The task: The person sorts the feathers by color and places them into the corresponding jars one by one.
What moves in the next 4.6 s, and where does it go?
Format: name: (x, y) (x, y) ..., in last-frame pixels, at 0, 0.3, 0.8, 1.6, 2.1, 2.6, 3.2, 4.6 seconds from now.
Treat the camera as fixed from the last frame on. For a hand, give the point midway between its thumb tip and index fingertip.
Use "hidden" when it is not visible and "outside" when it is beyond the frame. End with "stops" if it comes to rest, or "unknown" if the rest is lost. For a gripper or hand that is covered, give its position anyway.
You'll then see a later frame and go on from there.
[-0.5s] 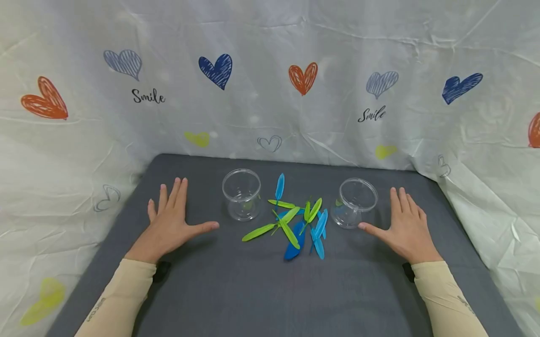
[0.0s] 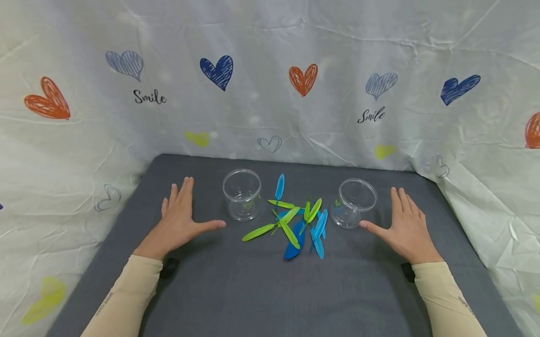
green feather: (289, 234) (289, 234) (289, 234) (289, 234) (289, 234) (289, 234) (288, 236) (259, 190)
left hand: (193, 198) (206, 193) (222, 185) (227, 191) (226, 194) stops
right hand: (359, 202) (356, 196) (341, 182) (266, 188) (255, 208) (257, 219) (262, 219) (228, 171)

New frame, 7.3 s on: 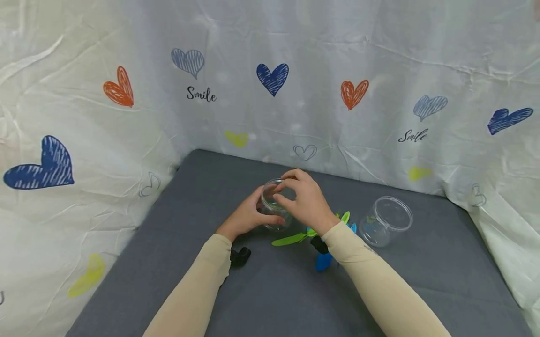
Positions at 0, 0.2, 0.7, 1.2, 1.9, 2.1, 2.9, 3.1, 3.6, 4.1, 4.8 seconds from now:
green feather: (289, 240) (289, 240) (289, 240) (289, 240) (289, 240) (290, 239) (293, 231) (300, 225) (312, 209) (303, 195) (284, 193)
right hand: (260, 194) (267, 190) (290, 199) (293, 225) (292, 232) (292, 232) (297, 230) (305, 225) (319, 212) (309, 198) (287, 194)

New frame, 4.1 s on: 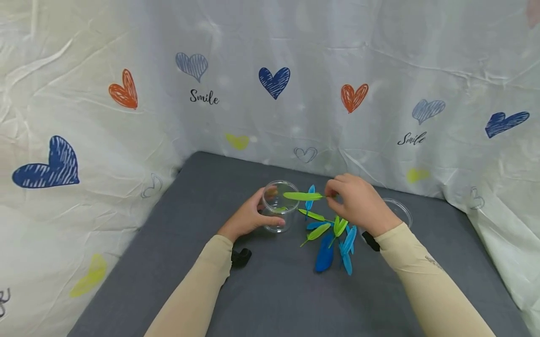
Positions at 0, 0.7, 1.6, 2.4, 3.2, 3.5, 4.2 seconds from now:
green feather: (304, 197) (285, 195) (276, 203) (280, 210) stops
right hand: (310, 199) (288, 196) (272, 198) (283, 201) (292, 232) (290, 239) (289, 241)

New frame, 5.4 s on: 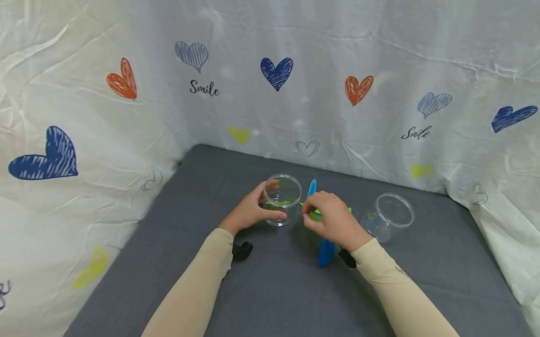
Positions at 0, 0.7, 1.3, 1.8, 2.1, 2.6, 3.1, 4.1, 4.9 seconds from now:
green feather: (316, 216) (304, 199) (288, 192) (288, 200) (285, 204) (286, 211) stops
right hand: (288, 214) (278, 180) (265, 176) (266, 185) (267, 190) (289, 189) (311, 204) (319, 221) (316, 213)

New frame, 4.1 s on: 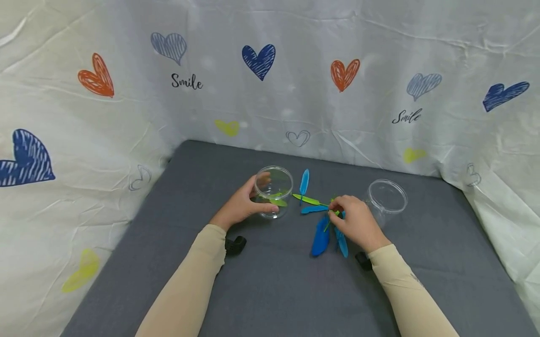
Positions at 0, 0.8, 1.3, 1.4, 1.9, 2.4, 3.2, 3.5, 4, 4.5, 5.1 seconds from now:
green feather: (308, 199) (308, 199) (307, 199) (307, 200) (304, 203) (307, 202) (306, 181) (295, 181) (281, 184) (276, 186) (278, 195)
right hand: (312, 211) (309, 203) (306, 206) (305, 205) (303, 207) (309, 205) (311, 184) (300, 182) (284, 179) (273, 182) (275, 184)

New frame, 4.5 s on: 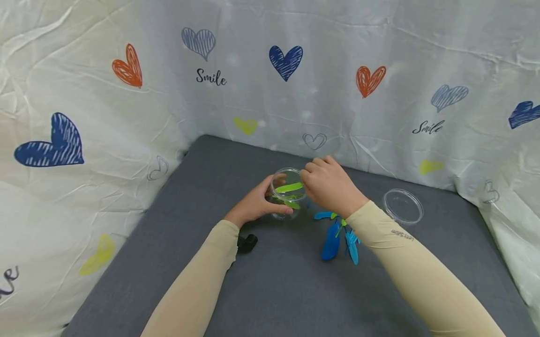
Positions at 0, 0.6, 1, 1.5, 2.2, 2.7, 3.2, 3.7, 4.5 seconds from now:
small green feather: (337, 212) (337, 212) (337, 212) (337, 212) (337, 212) (339, 210) (332, 207) (328, 203) (334, 193)
right hand: (289, 183) (291, 185) (319, 189) (329, 196) (328, 198) (328, 199) (328, 203) (326, 201) (335, 191)

